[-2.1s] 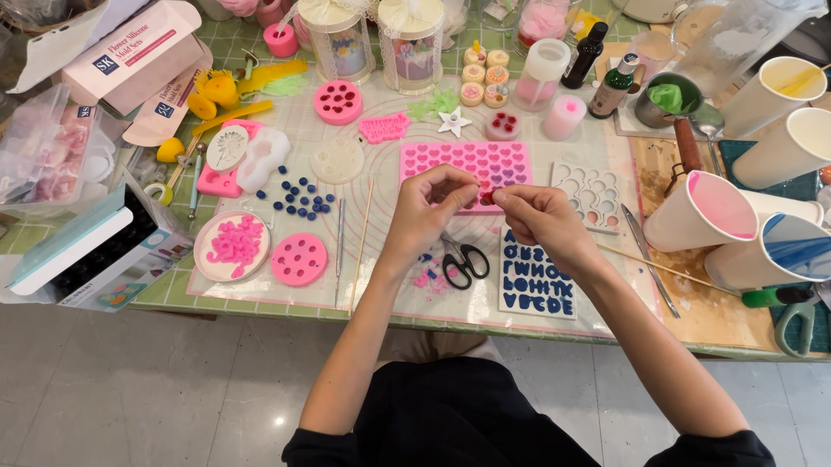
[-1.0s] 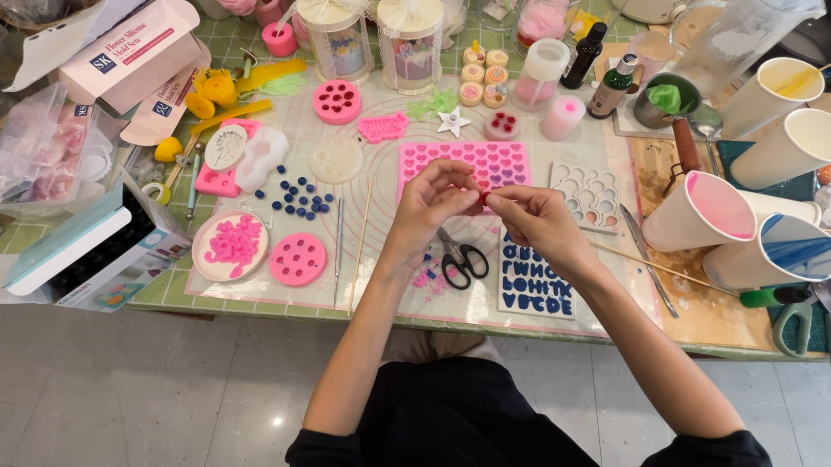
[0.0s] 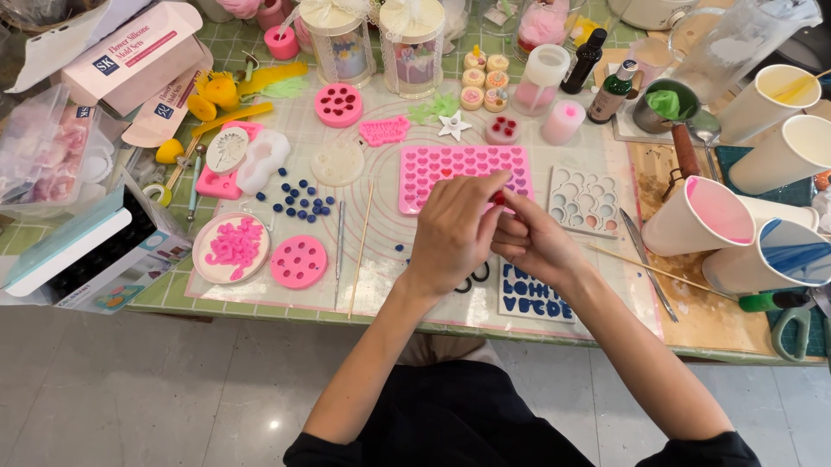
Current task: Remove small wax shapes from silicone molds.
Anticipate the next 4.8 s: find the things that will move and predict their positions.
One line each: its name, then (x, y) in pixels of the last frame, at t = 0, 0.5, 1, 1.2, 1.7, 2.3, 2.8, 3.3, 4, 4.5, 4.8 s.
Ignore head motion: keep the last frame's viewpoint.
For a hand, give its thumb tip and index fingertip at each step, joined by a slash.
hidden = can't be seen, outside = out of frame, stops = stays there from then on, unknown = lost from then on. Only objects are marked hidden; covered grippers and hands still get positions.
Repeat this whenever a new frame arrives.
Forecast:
left hand: (498, 204)/(505, 170) (503, 210)/(525, 164) (506, 206)/(509, 157) (506, 205)/(503, 160) (487, 200)/(483, 160) (437, 179)/(404, 160) (465, 189)/(438, 165) (467, 184)/(454, 163) (458, 184)/(459, 175) (458, 181)/(458, 170) (460, 183)/(456, 167)
right hand: (509, 190)/(514, 221) (517, 194)/(521, 224) (521, 188)/(489, 209) (519, 187)/(483, 205) (516, 172)/(488, 177) (480, 199)/(480, 190) (474, 212)/(471, 178) (475, 204)/(475, 180) (474, 204)/(474, 178) (482, 201)/(479, 174) (482, 197)/(481, 181)

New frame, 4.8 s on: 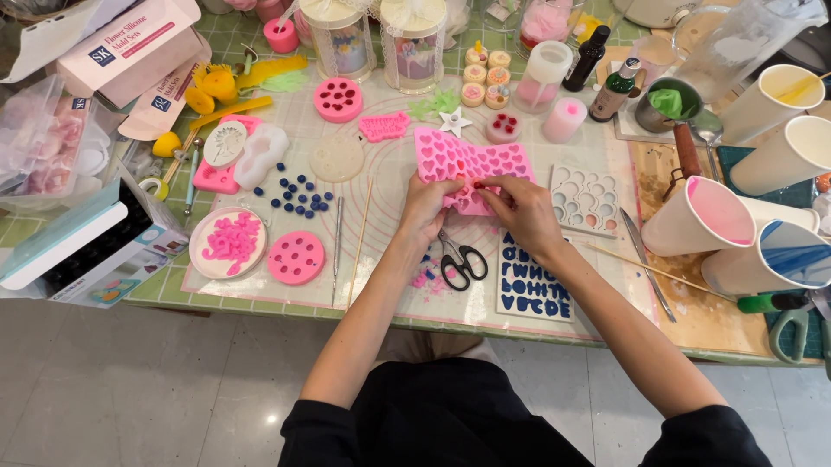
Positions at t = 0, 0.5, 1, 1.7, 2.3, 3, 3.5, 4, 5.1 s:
small red wax heart: (478, 184) (496, 172) (506, 164) (489, 183) (480, 183) (470, 189) stops
left hand: (461, 179)/(456, 163) (446, 182)/(417, 149) (465, 193)/(465, 189) (478, 182)/(482, 176) (476, 194)/(479, 169) (478, 199)/(464, 180) (478, 203)/(461, 187) (480, 201)/(465, 186) (460, 185)/(466, 179)
right hand: (482, 194)/(481, 178) (503, 176)/(495, 175) (517, 164)/(508, 173) (502, 177)/(495, 193) (495, 188)/(486, 190) (496, 179)/(488, 208) (487, 196)/(474, 186) (491, 192)/(479, 189) (489, 188)/(475, 192)

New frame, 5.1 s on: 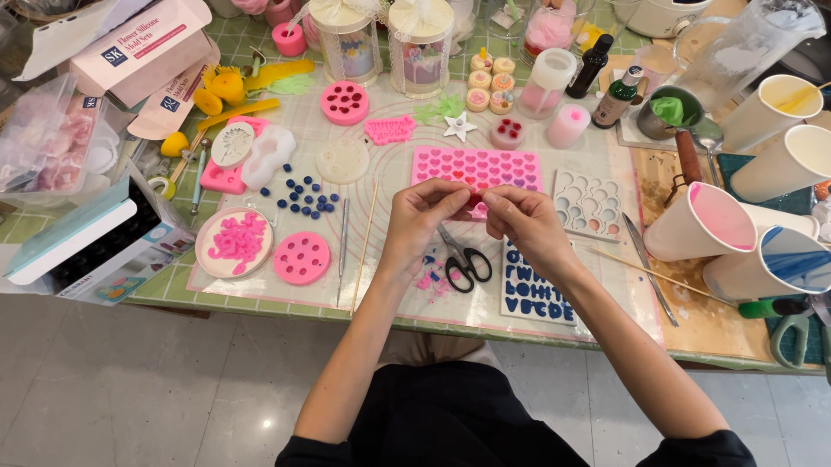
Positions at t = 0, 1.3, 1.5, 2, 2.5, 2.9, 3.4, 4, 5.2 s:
small red wax heart: (475, 196) (442, 228) (449, 209) (481, 71) outside outside outside outside (520, 7)
left hand: (464, 194)/(469, 188) (440, 234)/(434, 229) (450, 212)/(448, 197) (479, 60)/(479, 40) outside outside outside outside outside
right hand: (491, 196)/(477, 201) (452, 225)/(442, 245) (461, 209)/(445, 228) (493, 87)/(472, 110) outside outside outside outside outside

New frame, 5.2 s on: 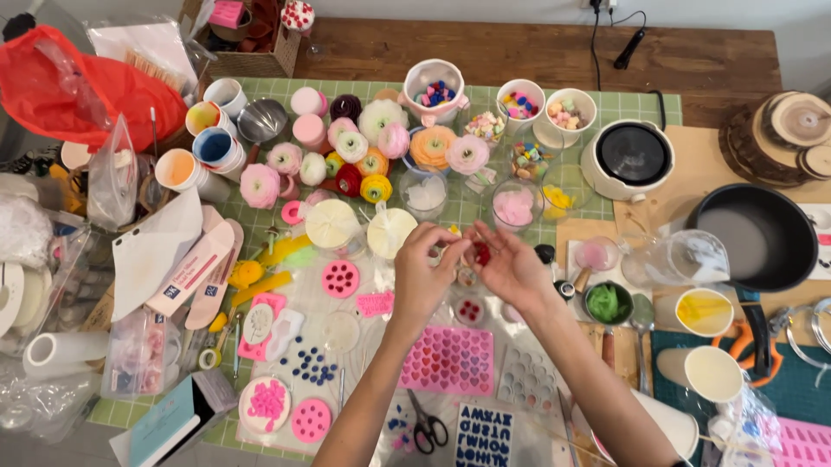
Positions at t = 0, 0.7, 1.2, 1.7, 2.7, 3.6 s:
left hand: (465, 242)/(457, 241) (365, 321)/(367, 326) (447, 397)/(448, 363) (384, 395)/(386, 389) (388, 418)/(387, 412) (407, 453)/(397, 447)
right hand: (499, 227)/(475, 223) (485, 101)/(448, 112) (462, 331)/(416, 329) (432, 401)/(436, 369) (542, 441)/(538, 432) (533, 450)/(541, 436)

